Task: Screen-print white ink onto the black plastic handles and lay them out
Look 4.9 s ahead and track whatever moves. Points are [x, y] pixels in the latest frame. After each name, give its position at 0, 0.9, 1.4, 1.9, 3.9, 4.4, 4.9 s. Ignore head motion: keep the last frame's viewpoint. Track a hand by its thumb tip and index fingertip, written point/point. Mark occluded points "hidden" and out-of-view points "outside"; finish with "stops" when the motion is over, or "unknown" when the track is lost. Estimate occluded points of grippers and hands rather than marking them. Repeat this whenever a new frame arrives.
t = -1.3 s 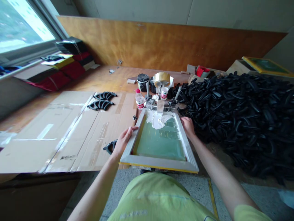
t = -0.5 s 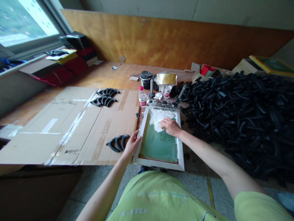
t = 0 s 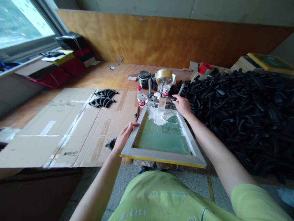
screen-printing frame with green mesh: [162, 134] [169, 106] [169, 106] [164, 130] [169, 109] stops
black curved plastic handle: hidden [102, 154] [104, 151] [107, 148] stops
black curved plastic handle: hidden hidden [172, 126] hidden [162, 124] [101, 155] hidden
left hand: [133, 124]/[139, 125] [108, 151]/[112, 156] [122, 123]/[125, 125] [129, 121]/[138, 121] [150, 124]/[153, 126] [105, 153]/[111, 155] unknown
right hand: [174, 102]/[173, 96] [195, 126]/[198, 122] [173, 127]/[170, 124] unknown

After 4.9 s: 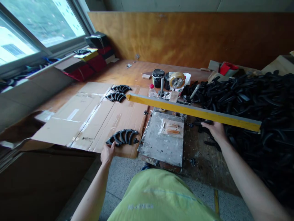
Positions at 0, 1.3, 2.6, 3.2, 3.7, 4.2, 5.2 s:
screen-printing frame with green mesh: [184, 109] [184, 109] [170, 131] [167, 138] [167, 138] [181, 115] [172, 112]
small wooden squeegee: [174, 96] [174, 96] [174, 96] [169, 126] [170, 124] [173, 99] [173, 99]
black curved plastic handle: [133, 136] [117, 112] [118, 106] stops
black curved plastic handle: [128, 136] [112, 112] [114, 106] stops
black curved plastic handle: [123, 137] [105, 111] [111, 106] stops
black curved plastic handle: [117, 139] [99, 112] [107, 106] stops
black curved plastic handle: hidden [95, 114] [102, 108] stops
black curved plastic handle: [206, 124] [171, 127] [171, 127] [171, 127] [171, 127] [171, 127] [127, 136]
right hand: [201, 123]/[202, 120] [116, 121]/[116, 118] [194, 119]/[190, 115] [173, 126]/[169, 128] [170, 125]/[167, 124] [186, 119]/[186, 117] [206, 134]/[203, 131]

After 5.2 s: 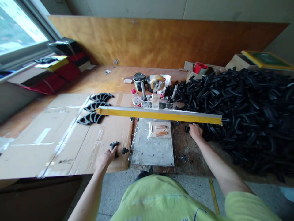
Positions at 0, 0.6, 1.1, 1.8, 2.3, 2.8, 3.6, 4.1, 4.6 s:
screen-printing frame with green mesh: [158, 114] [166, 112] [160, 132] [156, 140] [155, 141] [162, 114] [162, 114] [162, 114] [153, 137]
small wooden squeegee: [156, 101] [156, 101] [156, 101] [155, 127] [152, 113] [154, 102] stops
black curved plastic handle: [188, 129] [153, 131] hidden hidden hidden [154, 130] [128, 141] [97, 154] [97, 154]
left hand: [117, 147]/[112, 154] [119, 108]/[124, 110] [121, 123]/[129, 122] [135, 140]/[135, 135] [132, 138]/[133, 132] [129, 115]/[135, 114] unknown
right hand: [191, 129]/[188, 127] [156, 134]/[153, 131] unknown

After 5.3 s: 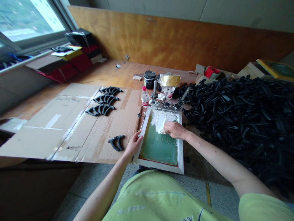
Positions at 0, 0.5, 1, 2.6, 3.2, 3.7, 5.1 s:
screen-printing frame with green mesh: [161, 138] [162, 139] [176, 114] [166, 137] [161, 137] [161, 138] [179, 111]
small wooden squeegee: [165, 127] [165, 116] [167, 104] [167, 104] [162, 126] [164, 128] [167, 101]
black curved plastic handle: hidden hidden [165, 128] [109, 146] stops
left hand: [142, 136]/[141, 131] [142, 135]/[141, 130] [137, 105]/[143, 104] [135, 126]/[141, 125] [142, 138]/[141, 133] [143, 138]/[141, 133] [104, 151]/[111, 159]
right hand: [167, 130]/[164, 131] [163, 119]/[160, 114] [173, 127]/[173, 123] unknown

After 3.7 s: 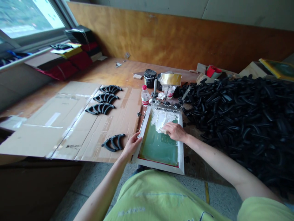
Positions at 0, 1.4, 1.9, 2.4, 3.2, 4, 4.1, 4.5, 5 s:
screen-printing frame with green mesh: [161, 138] [180, 111] [180, 111] [166, 134] [161, 138] [175, 114] [178, 110] [181, 102] [181, 102]
small wooden squeegee: [164, 128] [168, 101] [168, 101] [168, 101] [164, 126] [168, 98] stops
black curved plastic handle: hidden hidden [167, 127] hidden hidden [165, 128] [165, 128] [138, 137] [95, 156]
left hand: [142, 137]/[141, 132] [104, 150]/[111, 158] [123, 125]/[125, 129] [134, 119]/[142, 120] [142, 136]/[141, 132] [137, 106]/[143, 105] [137, 103]/[144, 103] [137, 137]/[142, 142] [99, 154]/[105, 161]

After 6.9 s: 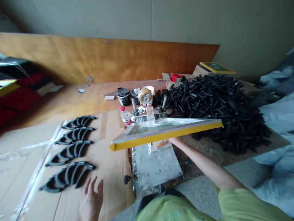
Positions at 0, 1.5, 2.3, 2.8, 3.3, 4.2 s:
screen-printing frame with green mesh: [161, 130] [161, 130] [156, 123] [159, 154] [157, 153] [160, 155]
small wooden squeegee: [150, 115] [150, 115] [150, 115] [150, 115] [154, 133] [152, 125]
black curved plastic handle: hidden [193, 134] [156, 142] hidden hidden hidden
left hand: [101, 182]/[98, 174] [129, 169]/[127, 166] [121, 136]/[123, 132] [136, 161]/[137, 156] [139, 164]/[134, 156] [137, 162]/[133, 155]
right hand: [164, 134]/[161, 133] [197, 137]/[191, 137] [158, 143]/[156, 143] [173, 126]/[169, 123] [157, 134]/[155, 134] [154, 128]/[148, 119]

